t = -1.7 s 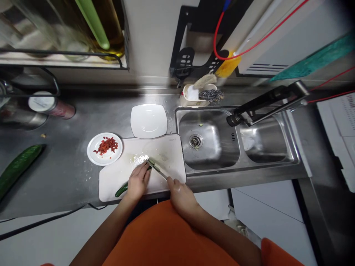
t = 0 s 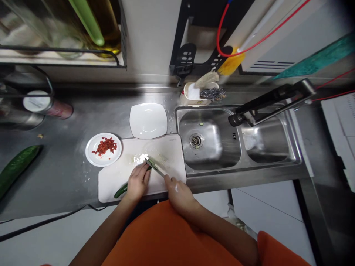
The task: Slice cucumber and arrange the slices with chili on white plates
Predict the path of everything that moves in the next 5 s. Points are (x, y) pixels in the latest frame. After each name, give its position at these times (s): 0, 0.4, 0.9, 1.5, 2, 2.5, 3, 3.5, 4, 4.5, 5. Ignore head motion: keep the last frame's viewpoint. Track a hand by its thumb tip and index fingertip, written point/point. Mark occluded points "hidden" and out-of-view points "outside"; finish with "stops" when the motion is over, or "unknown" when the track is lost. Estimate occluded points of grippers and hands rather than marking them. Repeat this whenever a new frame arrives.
kitchen knife with black handle: (158, 169) (155, 165) (154, 162) (159, 169) (159, 171) (157, 169) (156, 165) (154, 163) (159, 164) (159, 170) (159, 171)
round cucumber slice: hidden hidden hidden hidden hidden hidden hidden (154, 159) (161, 156) stops
right hand: (173, 185)/(168, 183) (171, 182)/(165, 180) (167, 177)/(162, 176) (175, 186)/(169, 184) (176, 187)/(169, 185) (173, 185)/(167, 183) (170, 182)/(165, 180) (168, 177)/(162, 176) (175, 181)/(169, 177) (174, 187)/(168, 185) (174, 187)/(168, 185)

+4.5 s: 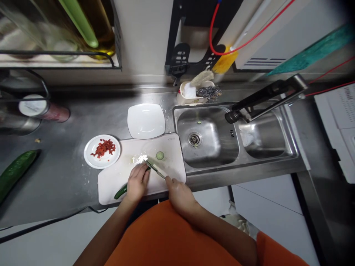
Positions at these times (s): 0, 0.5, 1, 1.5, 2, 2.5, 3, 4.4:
kitchen knife with black handle: (159, 170) (159, 170) (156, 166) (154, 164) (157, 160) (166, 161) (170, 164) (172, 173)
round cucumber slice: hidden hidden hidden (155, 168) (164, 149) stops
left hand: (148, 171)/(149, 165) (148, 171)/(150, 165) (148, 171)/(149, 165) (148, 171)/(150, 164) (148, 171)/(149, 164) (147, 169)/(147, 161) (164, 163)/(167, 160) (152, 154)/(150, 148)
right hand: (174, 185)/(168, 184) (174, 186)/(168, 184) (171, 182)/(165, 182) (166, 177)/(161, 176) (171, 174)/(165, 171) (179, 172)/(175, 163) (181, 173)/(177, 163) (186, 183)/(182, 186)

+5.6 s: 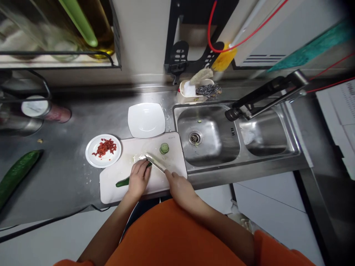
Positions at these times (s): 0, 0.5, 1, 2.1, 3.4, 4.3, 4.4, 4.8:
right hand: (174, 180)/(167, 173) (175, 182)/(168, 178) (174, 180)/(168, 179) (167, 173)/(162, 171) (175, 181)/(169, 180) (167, 174)/(162, 172) (166, 173)/(161, 171) (171, 174)/(165, 171)

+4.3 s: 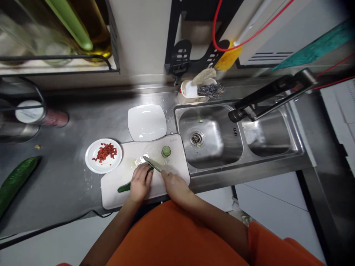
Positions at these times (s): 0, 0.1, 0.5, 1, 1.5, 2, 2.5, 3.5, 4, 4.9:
kitchen knife with black handle: (155, 165) (155, 165) (158, 164) (162, 172) (161, 172) (160, 169) (156, 166) (162, 173) (162, 172) (157, 169)
right hand: (170, 179)/(165, 176) (169, 178)/(163, 175) (173, 178)/(167, 175) (179, 188)/(172, 186) (178, 188)/(171, 186) (176, 185)/(169, 184) (171, 179)/(165, 177) (179, 188)/(172, 186) (178, 188)/(172, 186) (173, 183)/(167, 181)

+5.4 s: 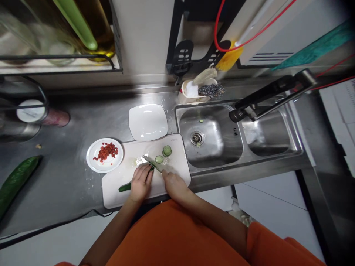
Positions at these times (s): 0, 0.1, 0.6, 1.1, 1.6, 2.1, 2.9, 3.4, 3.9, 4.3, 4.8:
kitchen knife with black handle: (155, 165) (156, 165) (162, 165) (168, 164) (174, 164) (181, 173) (176, 177) (165, 175) (159, 170) (155, 173) (153, 172)
partly cut cucumber: (135, 182) (135, 182) (115, 190) (101, 195) stops
round cucumber slice: (159, 159) (159, 159) (159, 159) (159, 159) (160, 155) (160, 151) stops
left hand: (151, 172)/(153, 166) (151, 173)/(153, 166) (130, 182)/(131, 173) (114, 184)/(107, 176) (173, 170)/(175, 166) (165, 159)/(167, 154) (156, 152)/(157, 151) (142, 166)/(140, 160) (144, 167)/(141, 162) stops
right hand: (169, 177)/(164, 175) (169, 177)/(164, 175) (177, 175)/(173, 173) (181, 173)/(177, 166) (183, 171)/(179, 166) (196, 185)/(193, 179) (192, 188)/(186, 184) (175, 183)/(173, 182) (174, 182)/(166, 174) (168, 184)/(163, 179) (168, 184)/(162, 179)

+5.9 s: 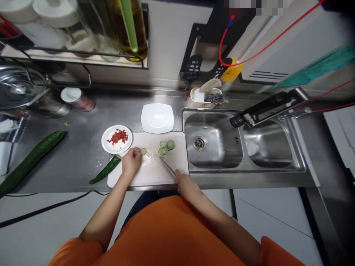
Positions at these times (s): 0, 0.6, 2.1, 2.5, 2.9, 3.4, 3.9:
kitchen knife with black handle: (169, 167) (170, 166) (169, 166) (165, 165) (160, 161) stops
round cucumber slice: (143, 151) hidden (135, 150) stops
left hand: (139, 153)/(139, 151) (146, 151)/(146, 147) (151, 152)/(151, 153) (150, 157)/(149, 151) stops
right hand: (184, 183)/(177, 176) (185, 183)/(177, 175) (184, 181)/(177, 173) (178, 177)/(172, 170) (172, 175)/(166, 170) stops

